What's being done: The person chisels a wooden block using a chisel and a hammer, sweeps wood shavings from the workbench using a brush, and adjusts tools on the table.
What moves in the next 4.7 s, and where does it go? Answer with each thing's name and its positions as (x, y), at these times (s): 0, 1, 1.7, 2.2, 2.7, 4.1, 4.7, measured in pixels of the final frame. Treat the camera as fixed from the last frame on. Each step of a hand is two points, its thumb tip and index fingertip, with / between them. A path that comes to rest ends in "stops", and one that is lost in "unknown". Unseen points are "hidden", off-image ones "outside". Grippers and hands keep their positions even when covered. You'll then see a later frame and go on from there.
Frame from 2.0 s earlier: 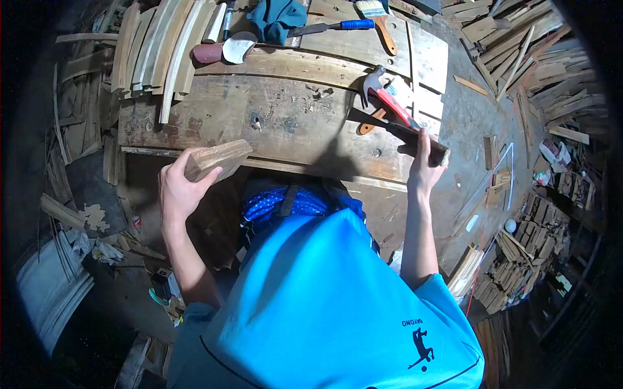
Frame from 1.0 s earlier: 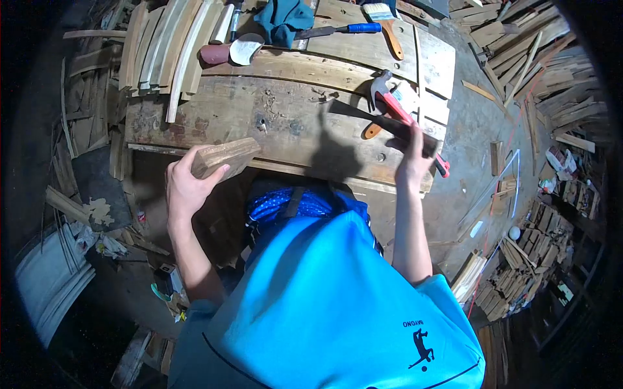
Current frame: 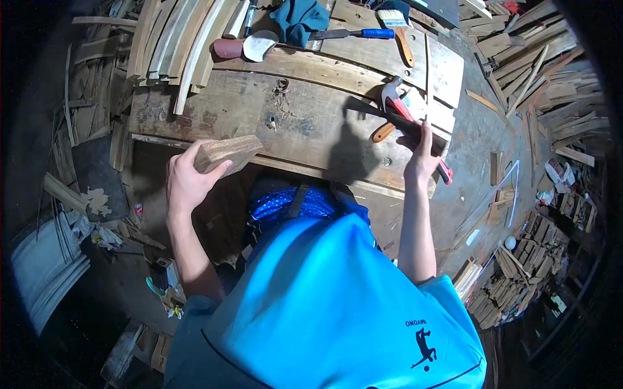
wide chisel with wooden handle: (397, 121) (400, 126) (373, 84) (382, 87) (383, 99) (329, 179) (287, 154)
wooden block: (229, 155) (234, 164) (213, 168) (208, 158) (219, 162) (188, 158) (168, 144)
left hand: (227, 162)/(215, 144) (232, 171)/(220, 154) (211, 177)/(197, 161) (207, 168)/(195, 151) (217, 171)/(207, 153) (188, 165)/(179, 149) (165, 153)/(162, 133)
right hand: (427, 123)/(426, 122) (430, 130)/(423, 128) (396, 86)/(394, 90) (411, 88)/(409, 93) (408, 100)/(405, 100) (357, 193)/(350, 183) (299, 178)/(302, 166)

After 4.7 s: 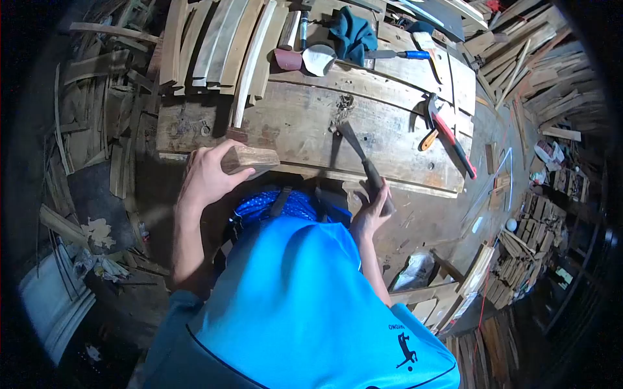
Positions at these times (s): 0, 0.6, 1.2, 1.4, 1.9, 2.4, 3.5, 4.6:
wide chisel with wooden handle: (368, 166) (354, 180) (371, 154) (389, 146) (427, 171) (450, 169) (444, 169) (439, 167)
wooden block: (250, 159) (264, 143) (289, 123) (293, 127) (391, 134) (425, 150) (413, 158) (429, 160)
left hand: (249, 170)/(241, 147) (258, 160)/(252, 137) (276, 139)/(271, 116) (289, 143)/(286, 119) (341, 143)/(341, 120) (358, 154)/(364, 124) (348, 157)/(329, 126) (320, 133)/(303, 118)
right hand: (386, 187)/(380, 176) (363, 209)/(370, 198) (377, 182)/(382, 173) (401, 178)/(400, 164) (443, 199)/(439, 186) (474, 190)/(465, 175) (472, 186)/(460, 169) (471, 189)/(456, 167)

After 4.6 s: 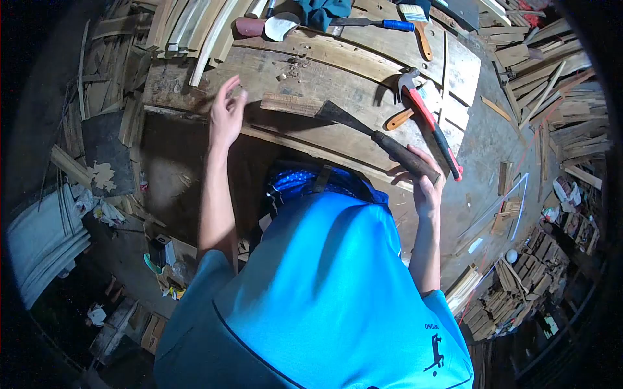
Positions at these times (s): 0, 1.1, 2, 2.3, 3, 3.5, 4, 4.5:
red and black claw hammer: (429, 120) (427, 113) (452, 247) (434, 232) (435, 234) (446, 220) (423, 198) (414, 203)
wide chisel with wooden handle: (380, 139) (394, 143) (390, 145) (384, 145) (368, 138) (367, 151) (249, 94) (283, 83)
wooden block: (295, 106) (295, 106) (295, 106) (295, 106) (295, 106) (295, 106) (295, 106) (314, 104)
left hand: (247, 91)/(239, 77) (420, 154)/(410, 147) (419, 151)/(407, 149) (409, 147)/(398, 145) (399, 139)/(387, 140) (395, 154)/(384, 154) (283, 95)/(272, 79) (309, 95)/(298, 88)
right hand: (420, 175)/(409, 146) (444, 133)/(455, 126) (459, 241)/(452, 237) (432, 231)/(426, 234) (438, 229)/(424, 227) (452, 217)/(438, 215) (420, 198)/(419, 203) (413, 203)/(414, 207)

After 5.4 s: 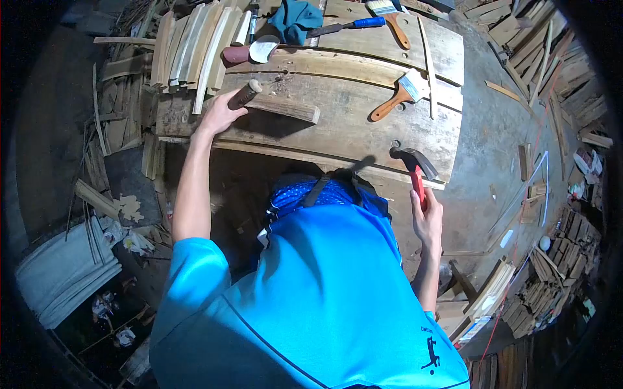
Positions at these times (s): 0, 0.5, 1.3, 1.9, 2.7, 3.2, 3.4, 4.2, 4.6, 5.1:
red and black claw hammer: (420, 190) (419, 185) (421, 189) (417, 191) (397, 180) (345, 183) (329, 191) (343, 184) (308, 167) (315, 139)
wide chisel with wooden handle: (230, 105) (246, 95) (293, 120) (295, 118) (229, 124) (178, 107) (193, 97) (225, 114) (224, 112) (230, 117)
wooden block: (282, 107) (307, 104) (340, 115) (333, 118) (273, 105) (204, 88) stops
left hand: (245, 114)/(244, 90) (278, 103)/(282, 78) (312, 123)/(321, 106) (311, 127)/(315, 95) (253, 121)/(254, 102) (177, 94)/(178, 100) (195, 88)/(200, 92) (240, 131)/(227, 124) (235, 125)/(226, 120) (240, 143)/(231, 125)
right hand: (413, 192)/(416, 194) (412, 188)/(415, 188) (416, 189)/(419, 191) (413, 193)/(416, 191) (391, 186)/(399, 183) (335, 189)/(345, 185) (319, 194)/(330, 191) (330, 190)/(345, 185) (296, 168)/(307, 173) (303, 142)/(316, 146)

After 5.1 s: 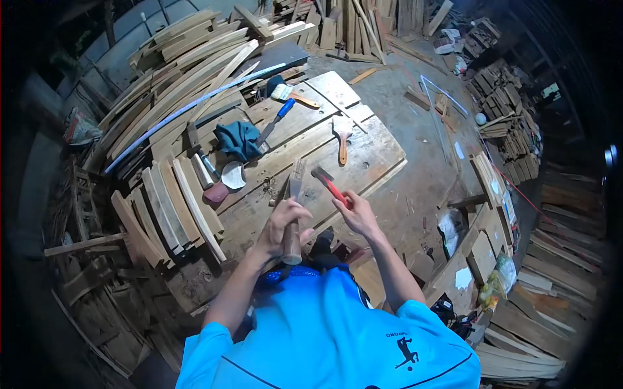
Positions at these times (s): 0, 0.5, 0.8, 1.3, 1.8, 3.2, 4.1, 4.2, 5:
red and black claw hammer: (338, 194) (348, 249) (354, 286) (323, 304) (321, 297) (334, 149) (367, 145) (368, 144) (345, 115)
wide chisel with wooden handle: (293, 214) (289, 213) (285, 211) (287, 208) (287, 205) (275, 182) (282, 190) (280, 194) (274, 211)
wooden block: (297, 175) (297, 175) (297, 175) (297, 175) (297, 175) (307, 153) (359, 132) stops
left hand: (311, 227)/(303, 214) (303, 221)/(295, 217) (301, 218)/(290, 214) (304, 211)/(292, 212) (302, 210)/(290, 210) (278, 169)/(273, 171) (272, 173)/(280, 188) (268, 178)/(277, 192) (278, 174)/(284, 186)
right hand: (335, 201)/(340, 199) (340, 256)/(353, 253) (335, 298)/(351, 286) (303, 316)/(332, 299) (303, 307)/(330, 294) (330, 157)/(345, 160) (367, 150)/(376, 156) (367, 147)/(374, 151) (336, 156)/(322, 145)

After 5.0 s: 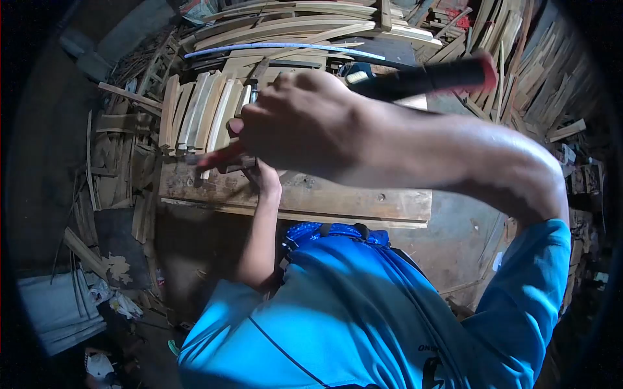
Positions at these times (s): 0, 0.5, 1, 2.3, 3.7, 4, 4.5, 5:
red and black claw hammer: (311, 112) (306, 114) (290, 123) (350, 114) (376, 191) (374, 192) stops
wide chisel with wooden handle: (238, 165) (239, 161) hidden (270, 162) (281, 160) (289, 162) (341, 128) (359, 124)
wooden block: (308, 138) (308, 138) (308, 138) (308, 138) (343, 155) (353, 158) hidden hidden
left hand: (265, 139)/(264, 152) (274, 141)/(273, 155) (280, 143)/(279, 158) (263, 144)/(266, 158) (303, 170)/(297, 147) (309, 169)/(298, 145) (368, 134)/(356, 134) (384, 127)/(367, 128)
right hand: (260, 144)/(263, 128) (236, 154)/(247, 133) (228, 144)/(229, 120) (315, 121)/(337, 115) (371, 194)/(374, 201) (368, 194)/(377, 202) stops

